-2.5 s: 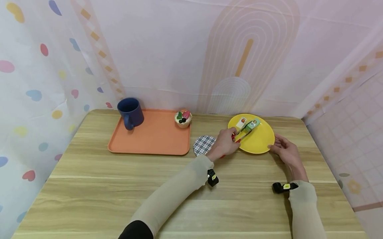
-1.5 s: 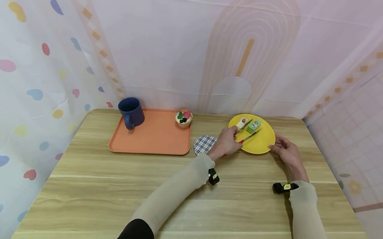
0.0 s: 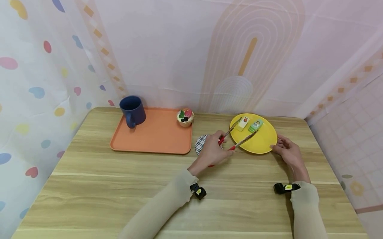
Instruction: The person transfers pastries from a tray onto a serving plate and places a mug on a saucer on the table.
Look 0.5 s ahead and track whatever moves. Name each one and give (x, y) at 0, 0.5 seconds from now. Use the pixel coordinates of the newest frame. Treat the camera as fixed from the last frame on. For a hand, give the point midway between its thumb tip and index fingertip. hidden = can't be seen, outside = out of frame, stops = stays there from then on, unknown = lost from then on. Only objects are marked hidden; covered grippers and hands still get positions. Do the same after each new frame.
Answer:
red-handled metal tongs: (227, 145) (219, 144)
left hand: (221, 145) (214, 143)

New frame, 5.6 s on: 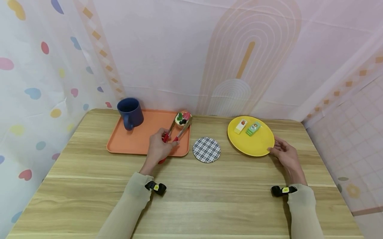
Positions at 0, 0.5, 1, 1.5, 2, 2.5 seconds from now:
red-handled metal tongs: (171, 137) (171, 137) (171, 137) (173, 136) (177, 138) (183, 141)
round fruit tart: (183, 119) (183, 119) (183, 118) (187, 116) (192, 118) (200, 121)
left hand: (166, 138) (166, 138) (166, 137) (168, 137) (173, 138) (180, 141)

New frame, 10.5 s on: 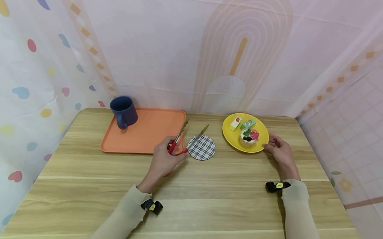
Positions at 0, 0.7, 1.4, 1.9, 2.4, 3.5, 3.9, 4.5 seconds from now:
red-handled metal tongs: (180, 148) (163, 150) (145, 153) (133, 156) (124, 159) (121, 164) stops
left hand: (175, 147) (159, 149) (140, 152) (129, 155) (120, 158) (116, 167) (115, 170) (119, 169)

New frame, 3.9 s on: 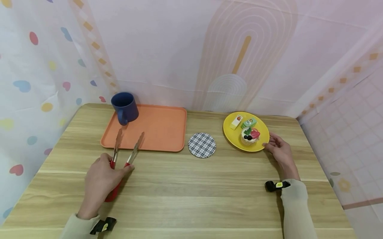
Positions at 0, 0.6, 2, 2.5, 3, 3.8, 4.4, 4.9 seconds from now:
left hand: (116, 166) (119, 165) (108, 144) (105, 133) (103, 123) (106, 117) (111, 114) (115, 115)
right hand: (256, 137) (256, 137) (259, 133) (256, 131) (247, 132) (222, 138) (208, 141) (200, 143)

